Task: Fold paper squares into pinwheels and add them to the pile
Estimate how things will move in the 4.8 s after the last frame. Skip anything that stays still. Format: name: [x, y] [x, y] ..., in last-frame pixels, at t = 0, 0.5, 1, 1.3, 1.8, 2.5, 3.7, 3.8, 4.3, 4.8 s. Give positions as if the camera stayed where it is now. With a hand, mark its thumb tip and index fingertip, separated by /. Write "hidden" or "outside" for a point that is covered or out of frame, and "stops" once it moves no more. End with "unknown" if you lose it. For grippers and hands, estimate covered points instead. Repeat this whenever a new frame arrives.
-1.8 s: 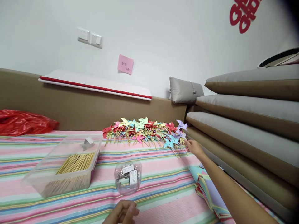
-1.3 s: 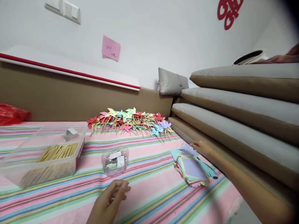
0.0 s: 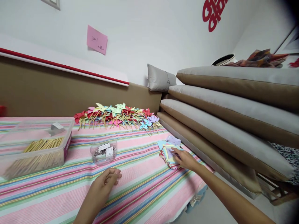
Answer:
purple paper square: [174, 152] [163, 136] [109, 166] [107, 170] [100, 167] [100, 165] [96, 165] [96, 166] [101, 164] [103, 164]
left hand: [120, 171]/[121, 175] [118, 167]/[120, 172] [103, 167]/[107, 166] [108, 171]/[108, 173] [102, 164]/[102, 159] [102, 164]/[101, 161] [100, 165]/[101, 163] [100, 165]/[101, 164] [104, 166]/[108, 167] [105, 167]/[107, 175]
right hand: [172, 156]/[171, 151] [170, 132]/[164, 127] [115, 153]/[109, 149] [113, 157]/[106, 154] [113, 163]/[115, 152] [99, 178]/[104, 166] [113, 170]/[109, 164] [110, 175]/[103, 172] [109, 168]/[108, 170] [109, 167]/[110, 169]

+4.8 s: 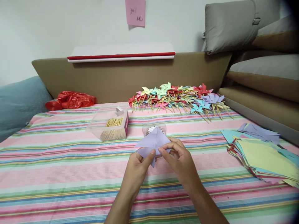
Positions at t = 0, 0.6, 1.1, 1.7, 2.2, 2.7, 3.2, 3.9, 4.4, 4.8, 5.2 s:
purple paper square: [154, 144] [155, 146] [160, 160] [160, 144] [147, 143] [144, 142] [152, 143] [152, 143] [154, 143] [153, 143] [158, 152]
left hand: [156, 149]/[159, 156] [158, 151]/[156, 155] [160, 163]/[156, 143] [160, 149]/[160, 152] [147, 143]/[147, 147] [145, 143]/[144, 148] [155, 147]/[153, 154] [155, 147]/[152, 155] [156, 149]/[154, 152] [155, 149]/[153, 155] [157, 155]/[153, 162]
right hand: [160, 148]/[161, 151] [165, 145]/[172, 137] [161, 160]/[158, 160] [161, 145]/[158, 142] [163, 147]/[167, 145] [155, 156]/[149, 157] [158, 150]/[158, 151] [160, 149]/[159, 151] [160, 149]/[160, 150] [162, 146]/[169, 138] [161, 154]/[157, 153]

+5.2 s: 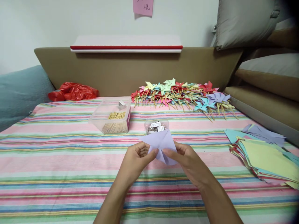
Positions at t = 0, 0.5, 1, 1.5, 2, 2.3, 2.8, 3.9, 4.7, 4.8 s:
purple paper square: [160, 147] [162, 143] [161, 139] [148, 137] [152, 137] [155, 138] [157, 138] [159, 138] [155, 137] [157, 141]
left hand: [160, 149]/[155, 156] [156, 146]/[156, 145] [159, 143]/[159, 147] [144, 137]/[145, 137] [150, 140]/[149, 148] [154, 141]/[153, 151] [155, 142]/[154, 150] [159, 144]/[158, 150] [154, 142]/[152, 150] [156, 144]/[153, 153]
right hand: [164, 148]/[159, 147] [161, 145]/[159, 144] [161, 142]/[159, 138] [167, 145]/[168, 138] [159, 149]/[158, 149] [160, 146]/[160, 148] [161, 144]/[162, 149] [163, 143]/[164, 146] [163, 143]/[175, 133] [168, 140]/[168, 135]

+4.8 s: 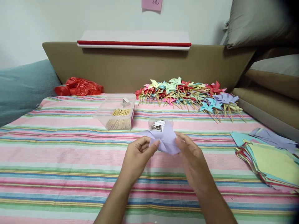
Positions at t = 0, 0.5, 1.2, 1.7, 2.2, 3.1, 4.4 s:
purple paper square: [162, 139] [165, 153] [167, 139] [161, 139] [151, 137] [158, 136] [160, 137]
left hand: [161, 142]/[158, 150] [165, 153]/[162, 161] [166, 144]/[165, 141] [160, 139]/[158, 148] [149, 134]/[149, 139] [159, 140]/[158, 149] [161, 140]/[160, 149]
right hand: [173, 139]/[172, 134] [165, 152]/[162, 150] [170, 140]/[167, 140] [167, 140]/[165, 139] [160, 153]/[156, 152] [165, 144]/[165, 145] [166, 144]/[165, 147]

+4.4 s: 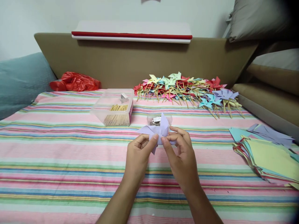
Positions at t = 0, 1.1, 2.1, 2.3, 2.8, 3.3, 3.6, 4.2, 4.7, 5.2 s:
purple paper square: [158, 132] [127, 123] [122, 126] [120, 126] [122, 126] [120, 126] [120, 126] [131, 126] [145, 125] [145, 125]
left hand: [159, 136]/[158, 144] [127, 123]/[127, 122] [119, 125]/[121, 123] [117, 125]/[120, 123] [119, 126]/[120, 123] [117, 125]/[121, 123] [117, 125]/[120, 123] [130, 127]/[130, 124] [144, 126]/[143, 125] [144, 127]/[144, 126]
right hand: [164, 139]/[163, 142] [178, 131]/[174, 133] unknown

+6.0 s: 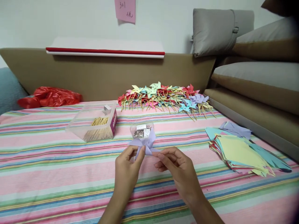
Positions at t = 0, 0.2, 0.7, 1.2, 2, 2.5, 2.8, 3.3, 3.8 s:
purple paper square: [145, 144] [148, 145] [150, 146] [152, 147] [155, 150] [156, 150] stops
left hand: [146, 148]/[143, 156] [150, 149]/[146, 159] [151, 150]/[148, 159] [152, 152]/[151, 159] [154, 154]/[153, 161] [155, 154]/[154, 162] [156, 155]/[158, 160] [156, 158]/[157, 158] [156, 158]/[156, 156]
right hand: [160, 154]/[159, 155] [156, 155]/[156, 156] [158, 156]/[154, 158] [159, 154]/[156, 157] [158, 154]/[159, 155] [159, 153]/[158, 146] [160, 152]/[157, 148] stops

